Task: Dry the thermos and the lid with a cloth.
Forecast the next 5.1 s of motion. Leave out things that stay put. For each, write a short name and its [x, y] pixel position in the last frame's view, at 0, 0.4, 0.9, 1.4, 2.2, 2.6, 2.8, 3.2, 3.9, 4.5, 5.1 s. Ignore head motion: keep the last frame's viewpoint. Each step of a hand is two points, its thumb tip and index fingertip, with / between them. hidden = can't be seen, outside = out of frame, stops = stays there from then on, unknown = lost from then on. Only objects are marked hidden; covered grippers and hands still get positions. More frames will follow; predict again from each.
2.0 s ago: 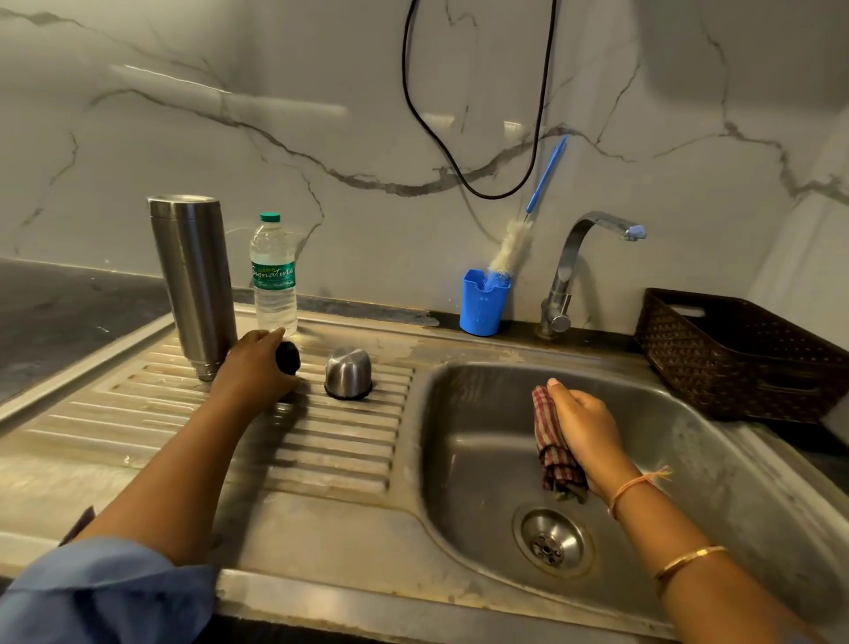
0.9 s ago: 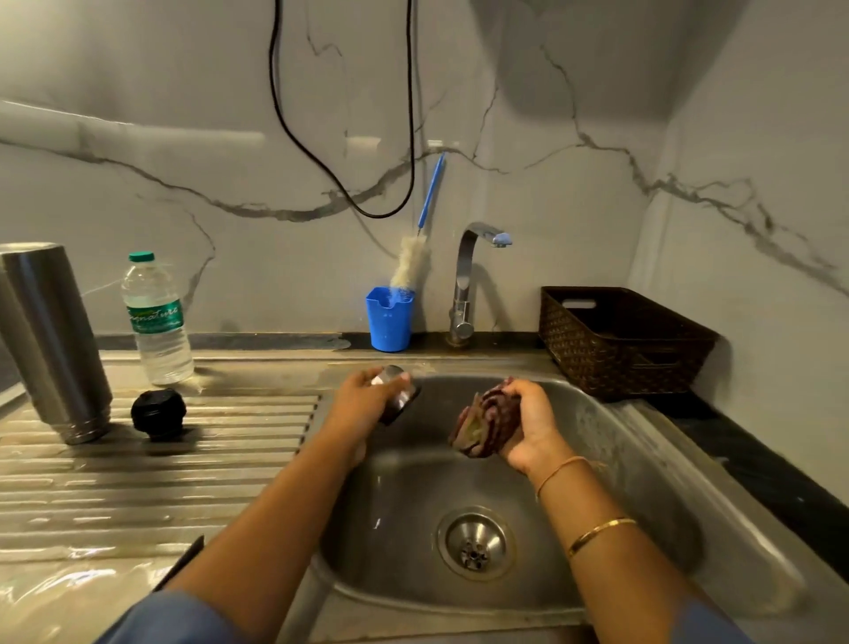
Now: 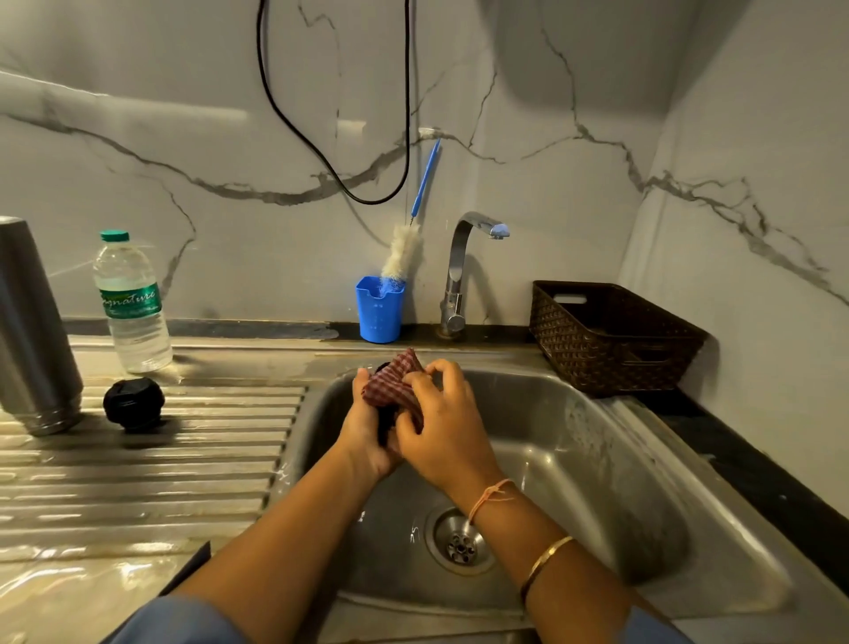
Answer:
steel cup lid: [382, 398] [404, 382] [377, 396] [408, 380] [409, 383] [373, 386] [377, 380] [412, 411] [428, 399] [425, 395] [317, 370]
red checked cloth: [394, 382] [406, 407] [390, 391] [425, 398] [431, 421] [456, 374] [444, 370] [410, 361] [442, 439] [464, 401] [466, 407]
left hand: [373, 366]/[421, 384] [410, 361]/[414, 370] [367, 357]/[403, 373] [410, 356]/[413, 365] [432, 372]/[416, 366] [364, 357]/[376, 376] [384, 391]/[398, 390] [415, 403]/[428, 407] [398, 373]/[402, 339] [447, 405]/[422, 345] [336, 380]/[313, 342]
right hand: [400, 406]/[402, 377] [407, 405]/[410, 400] [395, 389]/[398, 362] [427, 374]/[415, 402] [426, 404]/[412, 407] [455, 377]/[464, 371] [440, 386]/[456, 355] [418, 351]/[413, 343] [439, 363]/[430, 386] [473, 366]/[466, 376] [480, 368]/[470, 375]

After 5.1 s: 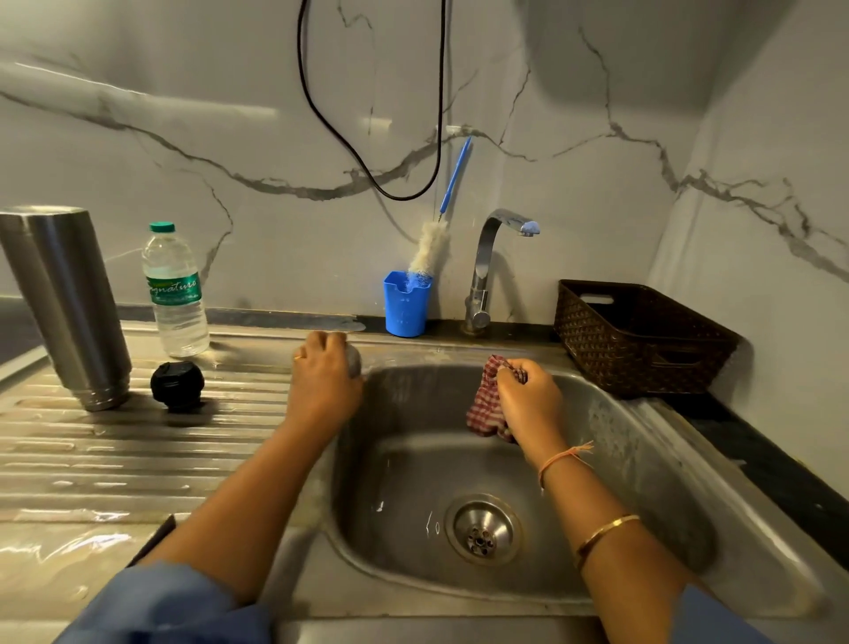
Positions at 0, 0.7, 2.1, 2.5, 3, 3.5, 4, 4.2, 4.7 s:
steel cup lid: [349, 360] [270, 374] [260, 385] stops
red checked cloth: [492, 401] [481, 414] [485, 406] [500, 409] [506, 406] [477, 391] [494, 364] [503, 369] [553, 334]
left hand: [366, 370]/[345, 333] [291, 388]/[267, 342] [484, 380]/[481, 365] [499, 392]/[487, 380] [509, 398]/[506, 364] [478, 383]/[485, 363] [476, 352]/[473, 334] [487, 362]/[485, 344] [463, 415]/[425, 381]
right hand: [507, 364]/[496, 370] [493, 378]/[484, 379] [507, 377]/[507, 374] [528, 367]/[534, 373] [561, 353]/[562, 355] [494, 372]/[504, 373] [533, 333]/[542, 331] [513, 364]/[508, 371] [574, 325]/[572, 319]

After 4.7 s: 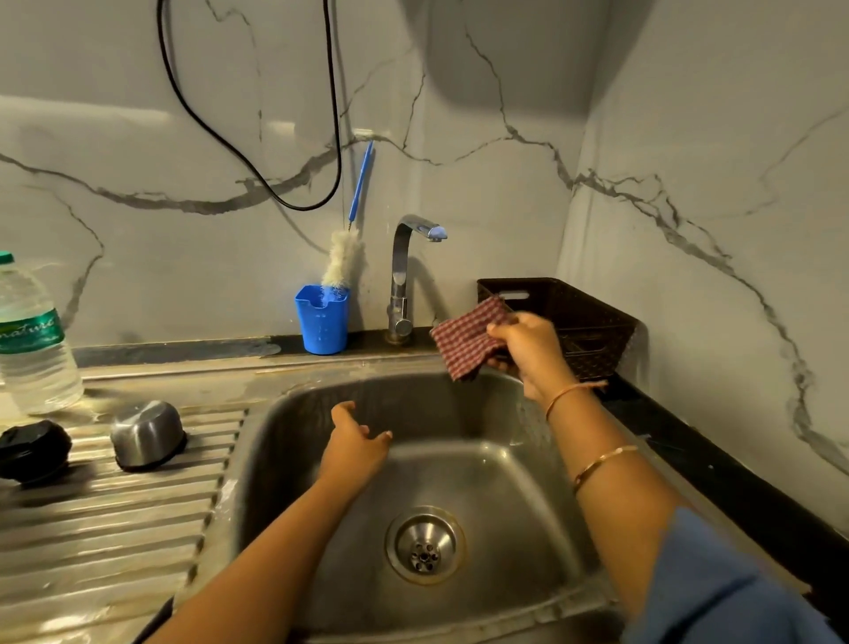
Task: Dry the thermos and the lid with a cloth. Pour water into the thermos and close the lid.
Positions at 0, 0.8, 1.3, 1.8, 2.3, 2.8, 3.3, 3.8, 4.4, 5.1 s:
steel thermos flask: outside outside outside outside outside outside outside [7, 397] [242, 471] [348, 483]
red checked cloth: [471, 337] [540, 318] hidden hidden hidden hidden hidden hidden hidden hidden
left hand: [390, 432]/[347, 401] [386, 430]/[361, 398] [371, 432]/[360, 395] [358, 385]/[365, 380] [240, 453]/[260, 420] outside outside outside [174, 503]/[185, 410] [289, 473]/[322, 406]
right hand: [489, 326]/[487, 321] [538, 314]/[550, 315] [516, 270]/[529, 299] [396, 309]/[402, 335] [291, 386]/[295, 377] [211, 364]/[208, 358] [219, 353]/[219, 351] [249, 328]/[237, 350] [291, 402]/[288, 398] [291, 488]/[312, 408]

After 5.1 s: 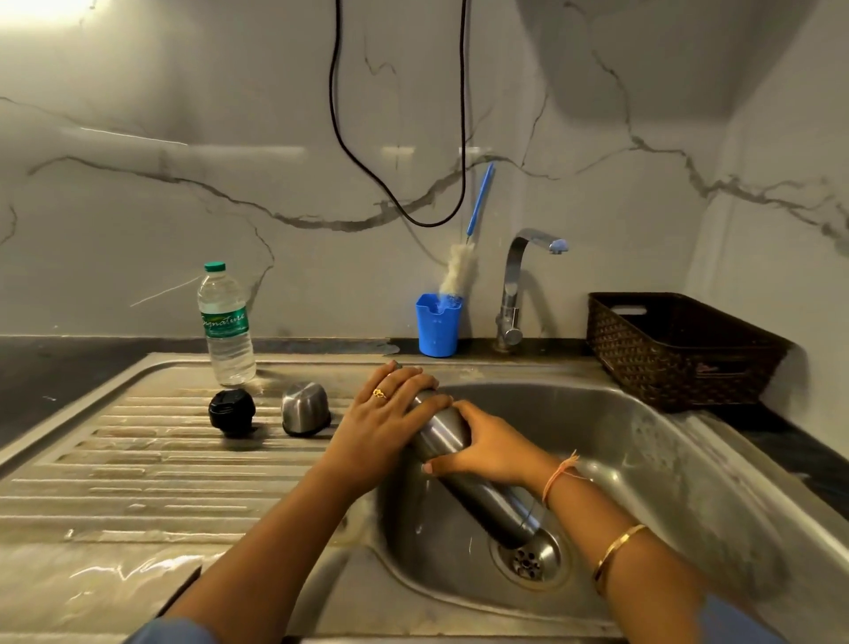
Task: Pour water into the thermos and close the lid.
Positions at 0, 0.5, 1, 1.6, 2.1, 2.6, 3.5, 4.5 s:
steel thermos flask: [467, 471] [454, 420] [316, 378] [290, 374] [295, 375] stops
clear plastic water bottle with green label: [225, 325] [225, 325] [225, 325] [225, 325] [223, 324] [100, 368] [368, 451] [420, 452]
green bottle cap: [215, 266] [215, 266] [215, 266] [215, 266] [207, 269] [46, 287] [360, 334] [393, 358]
left hand: [415, 455]/[447, 399] [327, 376]/[322, 331] [91, 388]/[73, 367] [237, 326]/[184, 306] [242, 317]/[207, 307] [129, 342]/[64, 335] [390, 412]/[361, 337] [413, 363]/[417, 338]
right hand: [420, 466]/[436, 401] [424, 413]/[460, 374] [283, 383]/[330, 339] [264, 397]/[304, 339] [266, 399]/[307, 342] [261, 392]/[323, 322] [361, 496]/[357, 432] [392, 477]/[407, 417]

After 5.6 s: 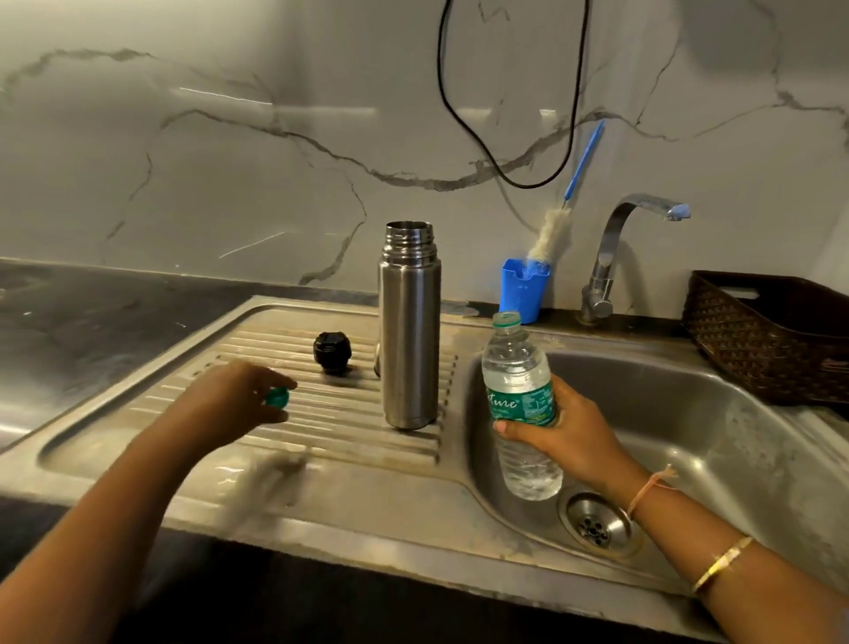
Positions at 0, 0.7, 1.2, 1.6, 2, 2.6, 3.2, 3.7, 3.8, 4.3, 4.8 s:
steel thermos flask: [409, 328] [409, 328] [448, 328] [562, 388] [541, 441] stops
clear plastic water bottle with green label: [521, 408] [544, 392] [618, 388] [655, 386] [630, 383] [635, 390] [647, 385] [662, 376] [662, 372] [651, 358] [667, 361]
green bottle cap: [276, 397] [256, 423] stops
left hand: [284, 417]/[296, 383] [354, 392]/[326, 309] [483, 311]/[432, 278] [598, 366]/[544, 329] [571, 434]/[542, 378] [567, 432]/[534, 371] [567, 437]/[537, 374] [570, 439]/[539, 379] [570, 437]/[540, 376] [569, 433]/[538, 373] [573, 438]/[545, 377]
right hand: [497, 429]/[511, 382] [516, 410]/[533, 370] [587, 400]/[617, 372] [627, 396]/[654, 368] [623, 407]/[638, 374] [643, 418]/[647, 369] [656, 417]/[658, 365] [666, 406]/[669, 351] [666, 403]/[669, 349] [656, 392]/[655, 335] [674, 395]/[672, 337]

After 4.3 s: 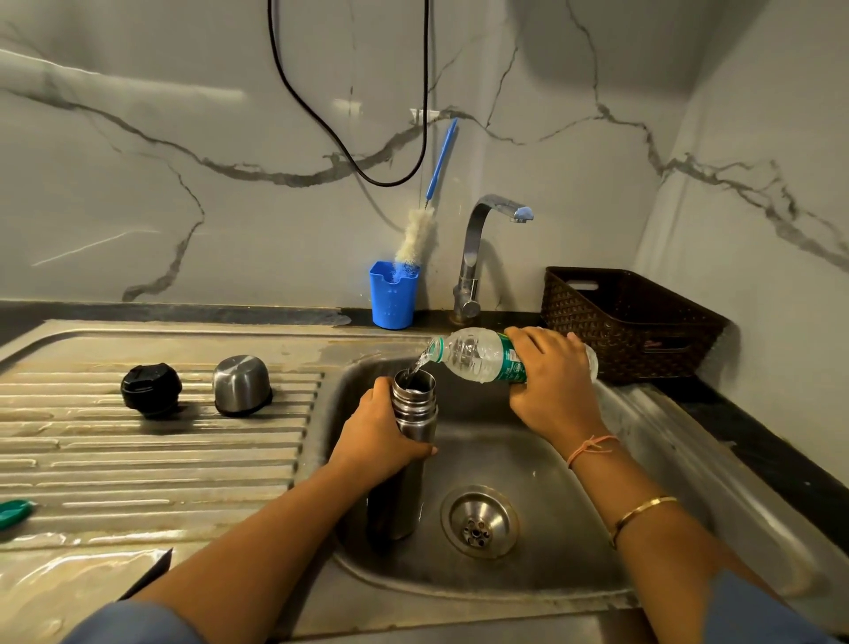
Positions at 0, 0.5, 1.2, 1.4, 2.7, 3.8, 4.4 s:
clear plastic water bottle with green label: [511, 359] [524, 359] [531, 358] stops
right hand: [517, 392]/[511, 336] [532, 392]/[526, 336] [538, 387]/[534, 334] [540, 386]/[533, 333] [541, 379]/[533, 326] stops

